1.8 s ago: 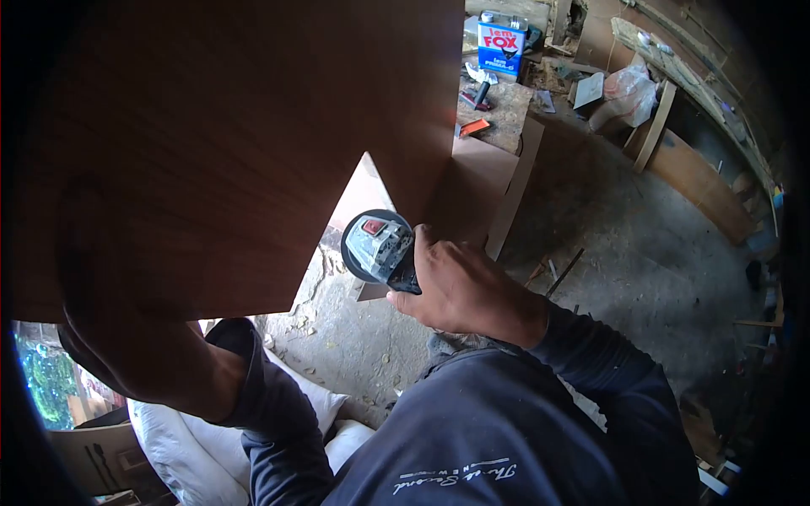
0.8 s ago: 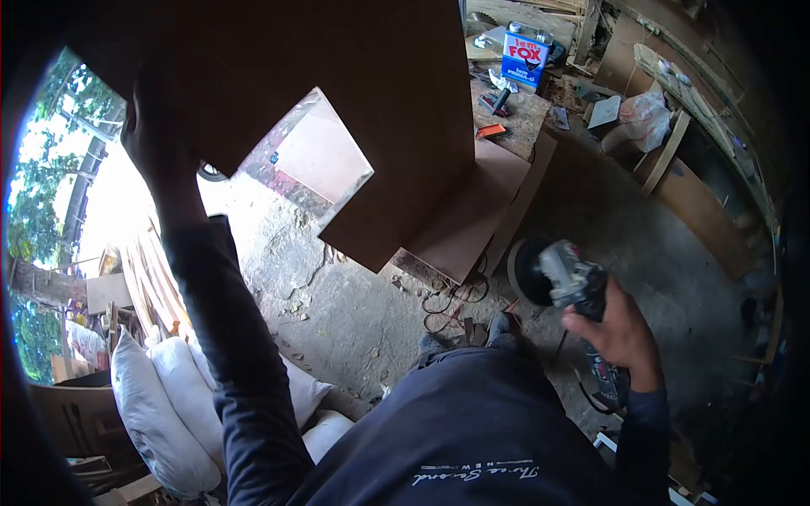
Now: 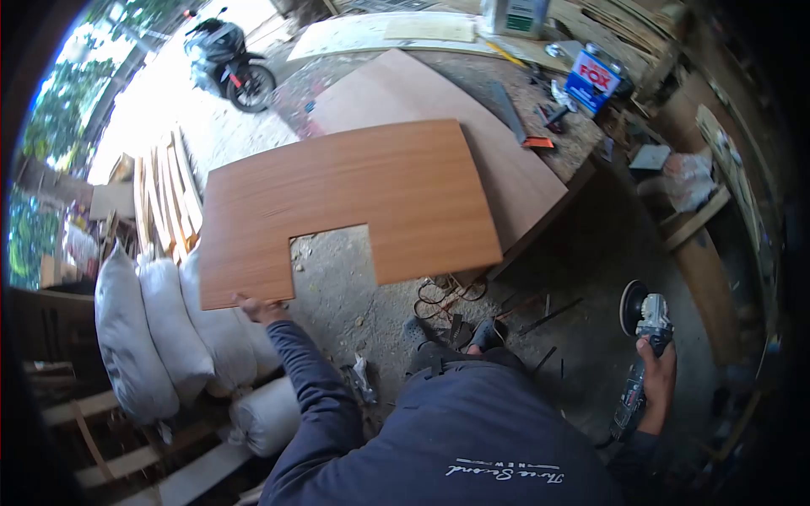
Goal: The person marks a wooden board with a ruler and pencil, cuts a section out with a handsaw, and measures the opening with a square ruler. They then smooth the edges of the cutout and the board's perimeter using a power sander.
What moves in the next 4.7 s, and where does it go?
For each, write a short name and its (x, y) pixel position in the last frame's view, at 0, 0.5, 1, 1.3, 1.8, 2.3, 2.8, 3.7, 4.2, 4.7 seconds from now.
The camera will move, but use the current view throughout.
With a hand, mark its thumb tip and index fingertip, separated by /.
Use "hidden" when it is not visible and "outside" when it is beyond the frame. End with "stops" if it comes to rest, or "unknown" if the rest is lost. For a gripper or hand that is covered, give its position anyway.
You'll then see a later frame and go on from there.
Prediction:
notched wood-grain board: (344, 190) (361, 203) (358, 210) (353, 212) stops
angle grinder with sanding disc: (647, 348) (590, 320) (416, 298) (397, 286) (393, 282) (392, 283) (407, 309) (406, 312) (393, 288) (390, 281)
left hand: (230, 294)/(238, 280) (327, 319)/(332, 310) (308, 322)/(317, 316) (310, 316)/(315, 313) stops
right hand: (643, 343)/(648, 336) (592, 312)/(582, 309) (406, 272)/(405, 290) (384, 262)/(388, 280) (380, 258)/(382, 275) (379, 261)/(384, 279) (394, 285)/(399, 303) (395, 288)/(399, 306) (380, 264)/(384, 282) (378, 257)/(382, 275)

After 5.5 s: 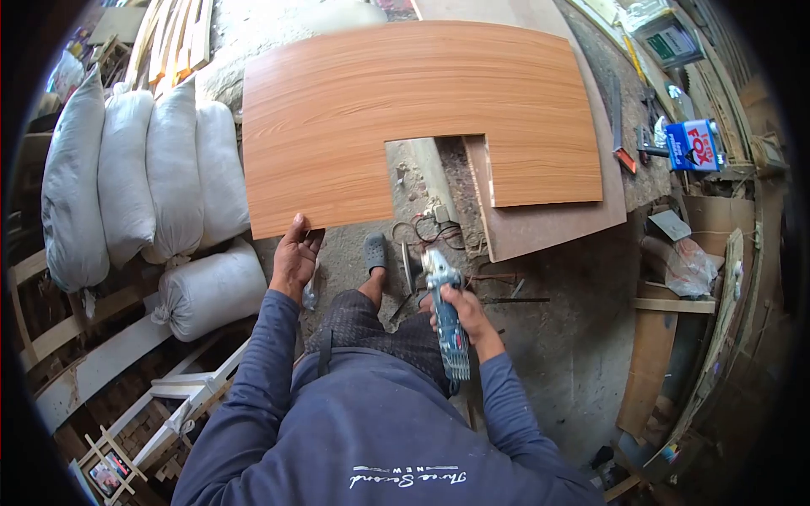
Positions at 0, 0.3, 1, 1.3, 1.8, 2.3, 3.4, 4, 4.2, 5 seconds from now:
notched wood-grain board: (420, 106) (427, 102) (444, 113) (456, 110) (459, 100) (488, 30) (558, 82) (557, 81) (520, 86) (560, 86)
angle grinder with sanding disc: (448, 310) (499, 365) (587, 377) (588, 375) (572, 370) (612, 388) hidden hidden hidden hidden
left hand: (297, 216)/(304, 215) (304, 225)/(310, 223) (399, 256)/(411, 257) (344, 300)/(347, 276) (275, 116)/(296, 131) (193, 56)/(220, 45) (166, 119)/(161, 81) (169, 121)/(163, 79) (158, 124)/(148, 79) (164, 120)/(162, 81)
right hand: (446, 288)/(436, 299) (503, 349)/(490, 349) (604, 363)/(581, 367) (610, 358)/(587, 357) (602, 357)/(575, 351) (640, 381)/(618, 372) unknown

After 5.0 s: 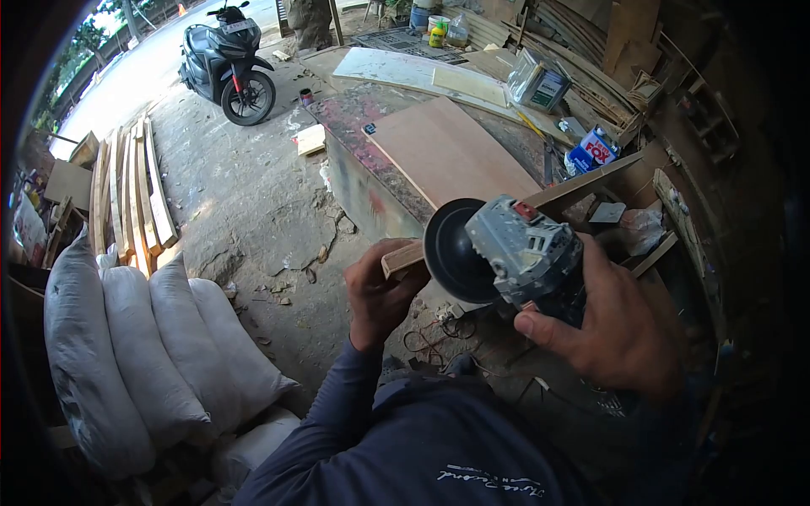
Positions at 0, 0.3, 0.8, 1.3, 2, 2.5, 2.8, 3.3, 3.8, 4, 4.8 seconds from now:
notched wood-grain board: (542, 202) (538, 216) (556, 203) (527, 220) (558, 203) (519, 218) (551, 200) (572, 192) (525, 210) (547, 196) (566, 189)
angle grinder with sanding disc: (554, 278) (525, 294) (591, 255) (642, 220) (597, 227) (631, 215) (656, 200) (670, 189) (651, 186) (659, 180) (675, 180)
left hand: (427, 267)/(411, 244) (425, 278)/(407, 250) (426, 265)/(406, 250) (416, 264)/(397, 250) (409, 261)/(395, 255) (399, 261)/(377, 254) (378, 259)/(359, 254) (356, 259)/(351, 252) (315, 274)/(308, 268) (312, 275)/(304, 267) (350, 244)/(324, 237)
right hand: (526, 315)/(555, 252) (508, 332)/(546, 251) (575, 279)/(601, 231) (631, 224)/(636, 208) (595, 260)/(614, 207) (628, 224)/(640, 211) (649, 198)/(656, 189) (659, 172)/(668, 182) (652, 189)/(656, 181) (654, 178)/(659, 173) (664, 159)/(675, 174)

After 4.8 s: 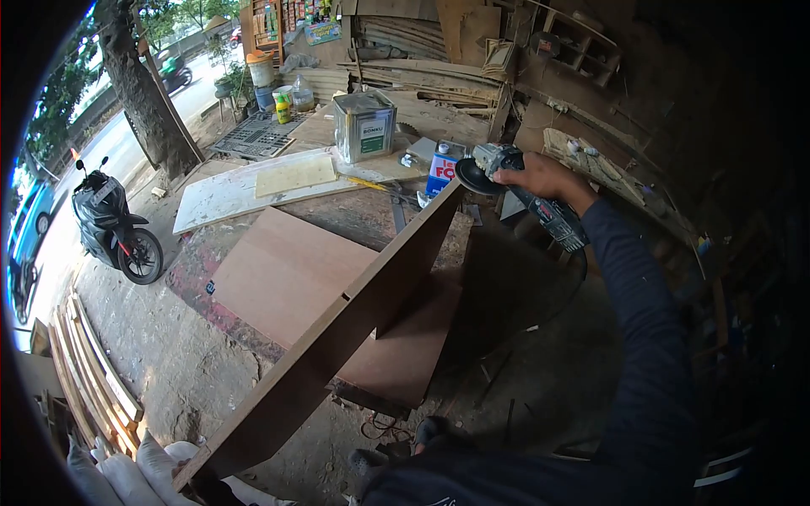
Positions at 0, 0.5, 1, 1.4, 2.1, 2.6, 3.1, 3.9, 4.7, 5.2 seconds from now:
notched wood-grain board: (354, 316) (355, 317) (342, 341) (356, 315) (303, 332) (265, 343) (293, 366) (423, 359) (472, 367) (482, 359)
angle grinder with sanding disc: (529, 190) (506, 210) (431, 295) (518, 207) (580, 244) (553, 389) (542, 452) (572, 423) (593, 446) (556, 462)
left hand: (190, 461)/(181, 453) (182, 473)/(171, 461) (176, 461)/(167, 450) (176, 455)/(169, 445) (171, 440)/(169, 430) (170, 421)/(174, 411) (231, 467)/(238, 454) (438, 454)/(448, 449) (451, 430)/(456, 413) (492, 417)/(496, 407)
right hand: (494, 177)/(529, 177) (468, 209)/(501, 190) (415, 319)/(452, 263) (484, 201)/(514, 181) (571, 226)/(575, 241) (555, 363)/(551, 379) (545, 429)/(543, 429) (580, 400)/(568, 408) (598, 440)/(595, 425) (553, 465)/(559, 446)

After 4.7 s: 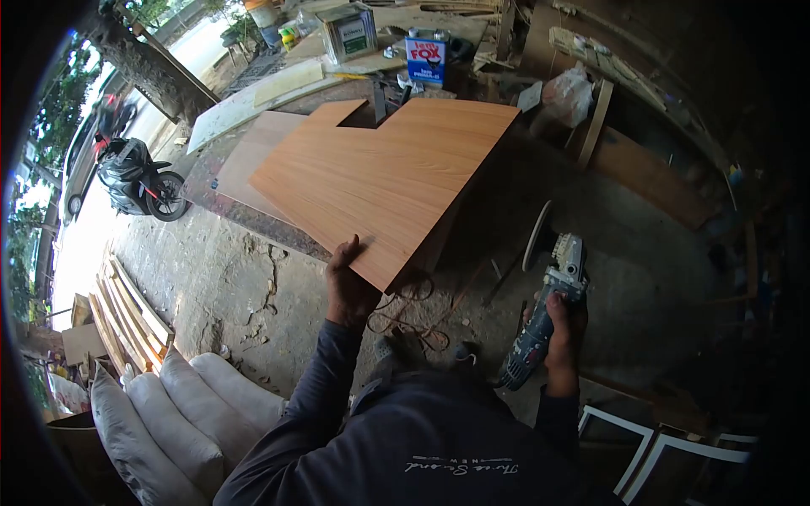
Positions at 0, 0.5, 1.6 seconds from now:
notched wood-grain board: (373, 171) (397, 173) (418, 182)
angle grinder with sanding disc: (551, 310) (503, 327) (485, 330)
left hand: (349, 238)/(368, 230) (414, 244)/(427, 239) (429, 246)/(441, 240)
right hand: (552, 297)/(556, 280) (496, 328)/(511, 307) (482, 323)/(488, 312)

